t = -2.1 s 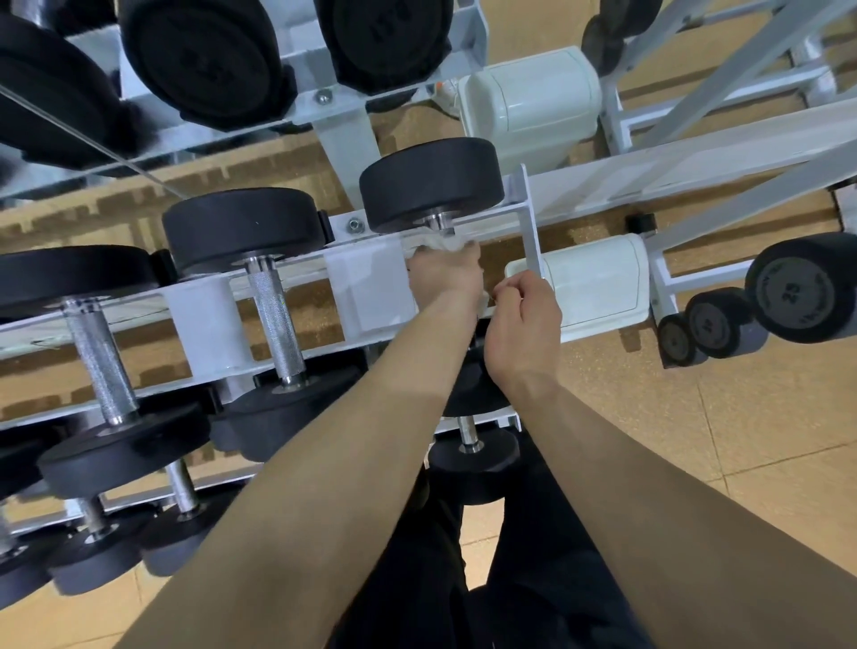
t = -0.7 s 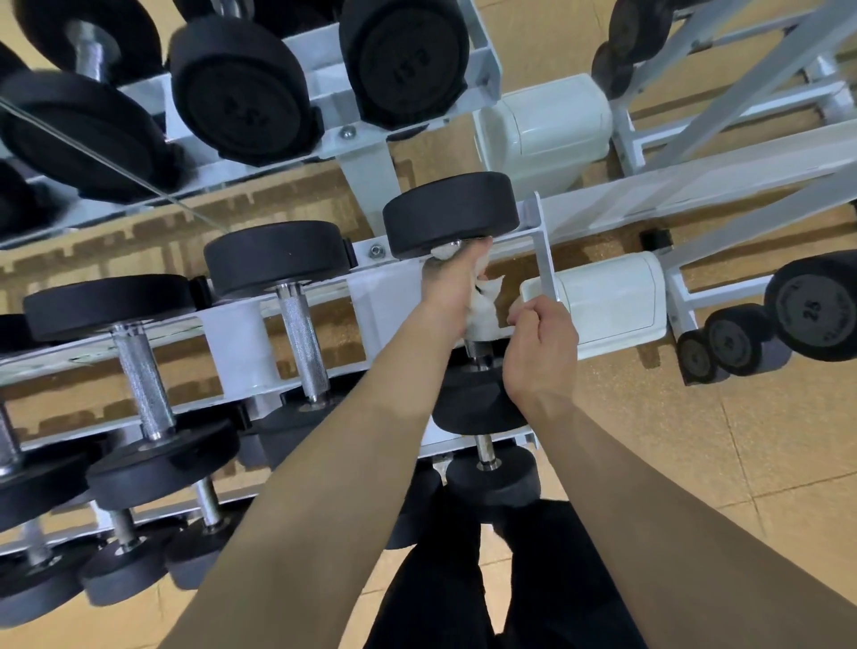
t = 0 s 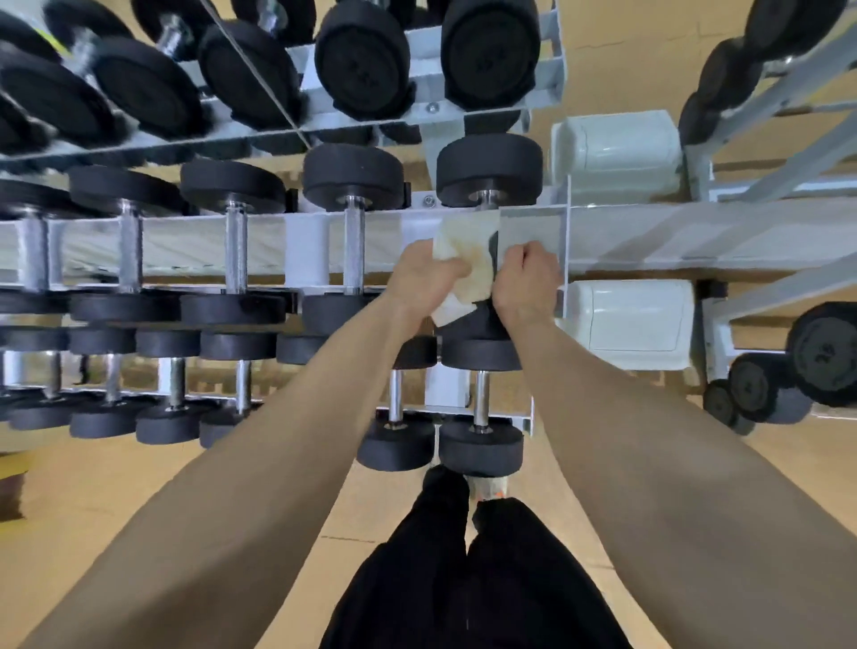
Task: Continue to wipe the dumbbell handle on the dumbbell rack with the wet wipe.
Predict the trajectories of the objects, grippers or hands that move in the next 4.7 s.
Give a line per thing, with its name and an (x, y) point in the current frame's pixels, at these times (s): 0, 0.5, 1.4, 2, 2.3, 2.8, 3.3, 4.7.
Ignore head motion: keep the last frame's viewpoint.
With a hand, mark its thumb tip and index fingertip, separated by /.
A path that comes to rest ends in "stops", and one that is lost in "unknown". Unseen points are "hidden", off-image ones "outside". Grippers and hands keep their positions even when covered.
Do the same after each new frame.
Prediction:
white wet wipe: (467, 262) (355, 326) outside outside outside outside outside outside
left hand: (463, 270)/(470, 265) (318, 336)/(335, 311) outside outside outside outside outside outside
right hand: (521, 249)/(511, 264) (372, 296)/(378, 299) outside outside outside outside outside outside

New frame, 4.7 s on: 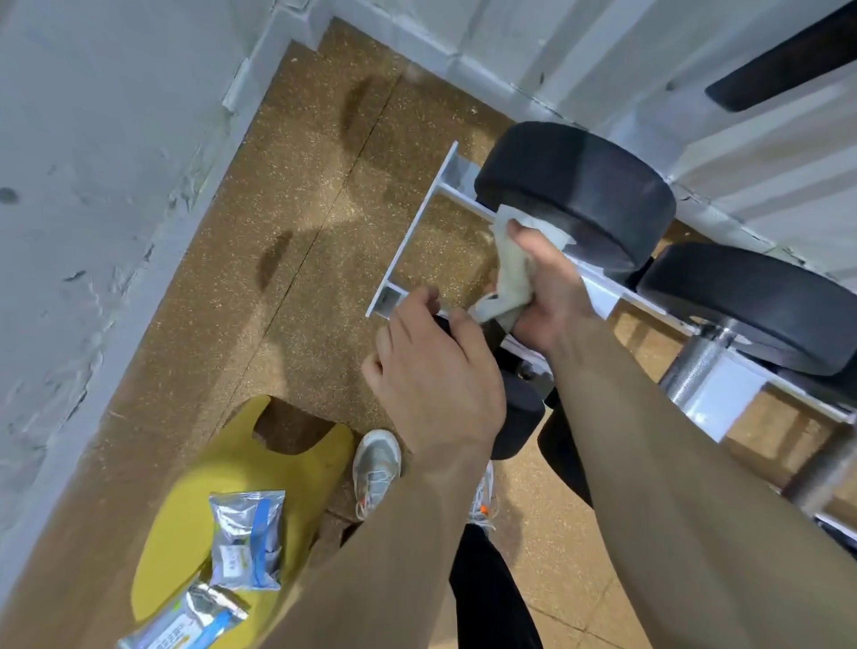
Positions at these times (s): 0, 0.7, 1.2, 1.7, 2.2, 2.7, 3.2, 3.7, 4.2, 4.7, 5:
white wet wipe: (513, 268) (513, 271) (493, 288) (485, 313) (528, 298) (510, 272) (524, 300) (511, 270) (499, 286) (514, 309) (521, 318)
left hand: (455, 312)/(440, 291) (450, 306)/(440, 299) (450, 306)/(441, 300) (402, 314)/(413, 295) (395, 300)/(417, 300) (392, 296)/(409, 300) (398, 296)/(411, 302) (401, 294)/(411, 300) stops
right hand: (496, 226)/(485, 247) (495, 222)/(481, 236) (491, 253)/(507, 257) (464, 298)/(470, 309) (501, 229)/(517, 256) (481, 276)/(489, 283) (510, 222)/(527, 247) (479, 269)/(490, 281) (469, 271)/(483, 277) (472, 277)/(498, 292) (533, 294)/(514, 323)

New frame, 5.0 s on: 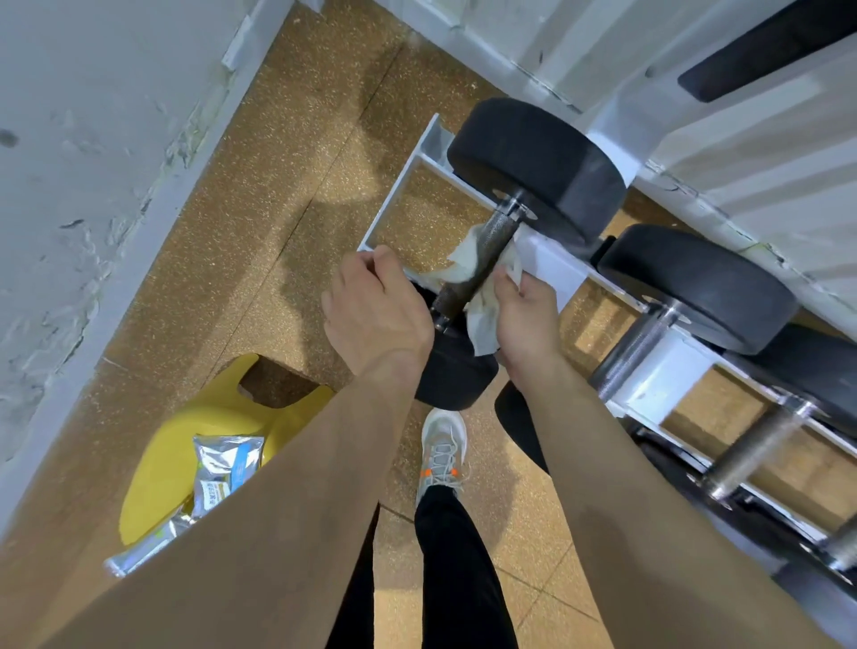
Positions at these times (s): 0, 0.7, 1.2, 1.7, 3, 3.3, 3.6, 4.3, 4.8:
white wet wipe: (485, 288) (472, 289) (474, 283) (477, 278) (480, 266) (487, 260) (483, 268) (464, 296) (469, 294)
left hand: (369, 248)/(383, 264) (452, 264)/(443, 238) (440, 238)/(442, 212) (489, 307)/(441, 286) (542, 255)/(514, 252) (508, 269)/(481, 268) (492, 291)/(473, 291) (506, 286)/(469, 291) (528, 289)/(496, 294)
right hand: (496, 265)/(479, 292) (492, 322)/(497, 292) (550, 287)/(528, 300) (498, 331)/(502, 314) (504, 333)/(489, 321) (502, 332)/(487, 322) (501, 331)/(485, 324) stops

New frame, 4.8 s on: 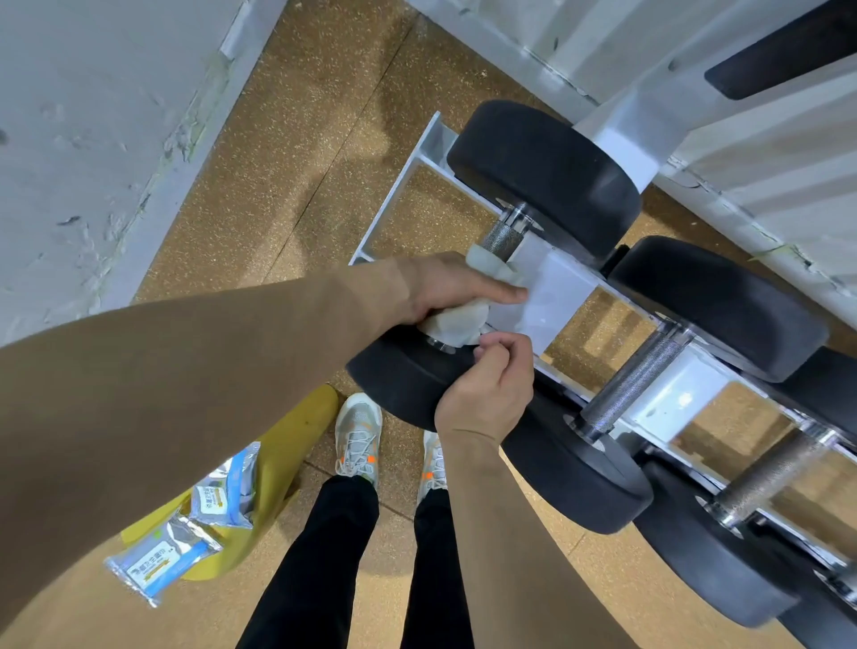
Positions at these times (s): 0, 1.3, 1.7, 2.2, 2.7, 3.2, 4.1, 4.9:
white wet wipe: (469, 308) (457, 314) (483, 282) (479, 304) (495, 288) (510, 263) (470, 300) (480, 304)
left hand: (531, 305)/(498, 307) (527, 293)/(495, 288) (532, 288)/(487, 256) (518, 300)/(505, 303) (526, 279)/(515, 279) (561, 255)/(530, 245) (482, 309)/(437, 287) (526, 285)/(507, 280)

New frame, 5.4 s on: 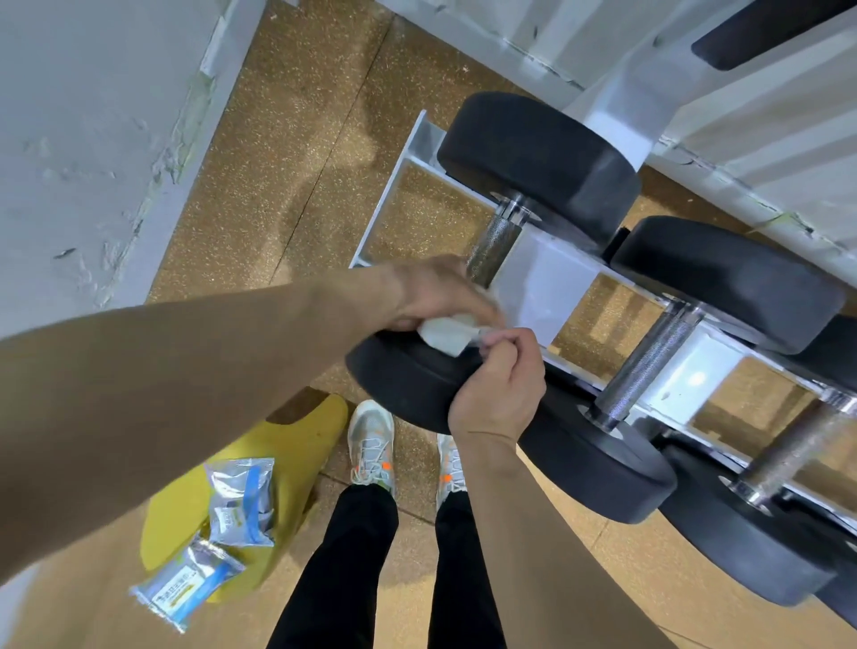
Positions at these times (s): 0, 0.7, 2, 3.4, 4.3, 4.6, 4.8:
white wet wipe: (451, 333) (465, 328) (641, 417) (675, 390) (636, 341) (627, 342) (651, 353)
left hand: (504, 319)/(484, 302) (520, 296)/(493, 294) (647, 372)/(676, 325) (618, 369)/(598, 333) (595, 386)/(592, 365) (596, 379)/(591, 369) (596, 379)/(592, 372)
right hand: (504, 348)/(482, 345) (504, 346)/(480, 345) (669, 441)/(677, 418) (729, 394)/(742, 356) (672, 339)/(678, 342) (630, 304)/(624, 315) (648, 312)/(635, 321)

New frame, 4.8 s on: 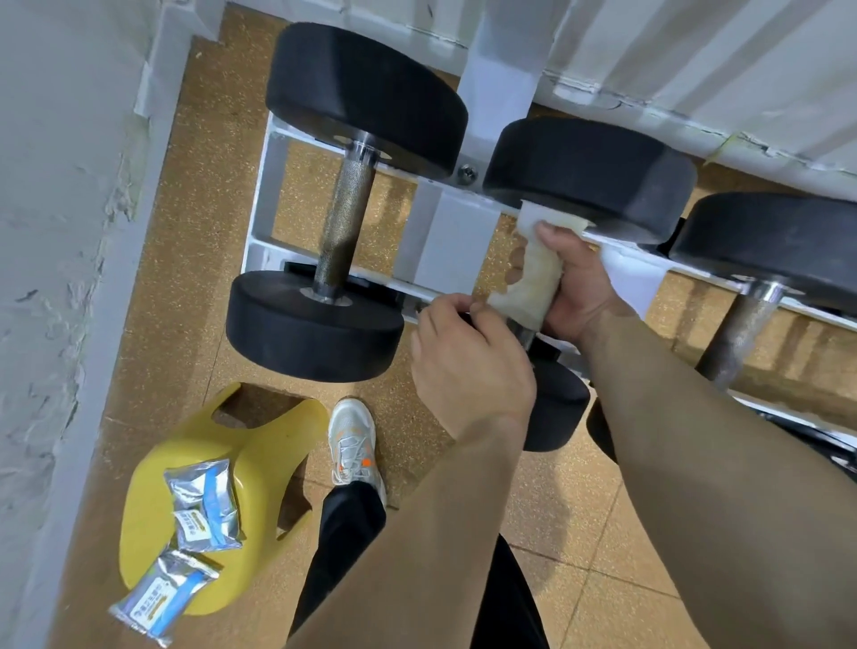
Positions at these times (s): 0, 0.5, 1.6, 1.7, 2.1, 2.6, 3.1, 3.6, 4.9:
white wet wipe: (536, 272) (525, 275) (535, 279) (536, 281) (532, 268) (522, 271) (538, 270) (536, 267) (543, 305)
right hand: (525, 231)/(508, 241) (506, 253)/(518, 262) (514, 240)/(507, 258) (513, 241)/(524, 258) (507, 231)/(511, 253) (517, 218)/(534, 227) (513, 260)/(509, 286) (527, 213)/(523, 227) (571, 285)/(520, 292)

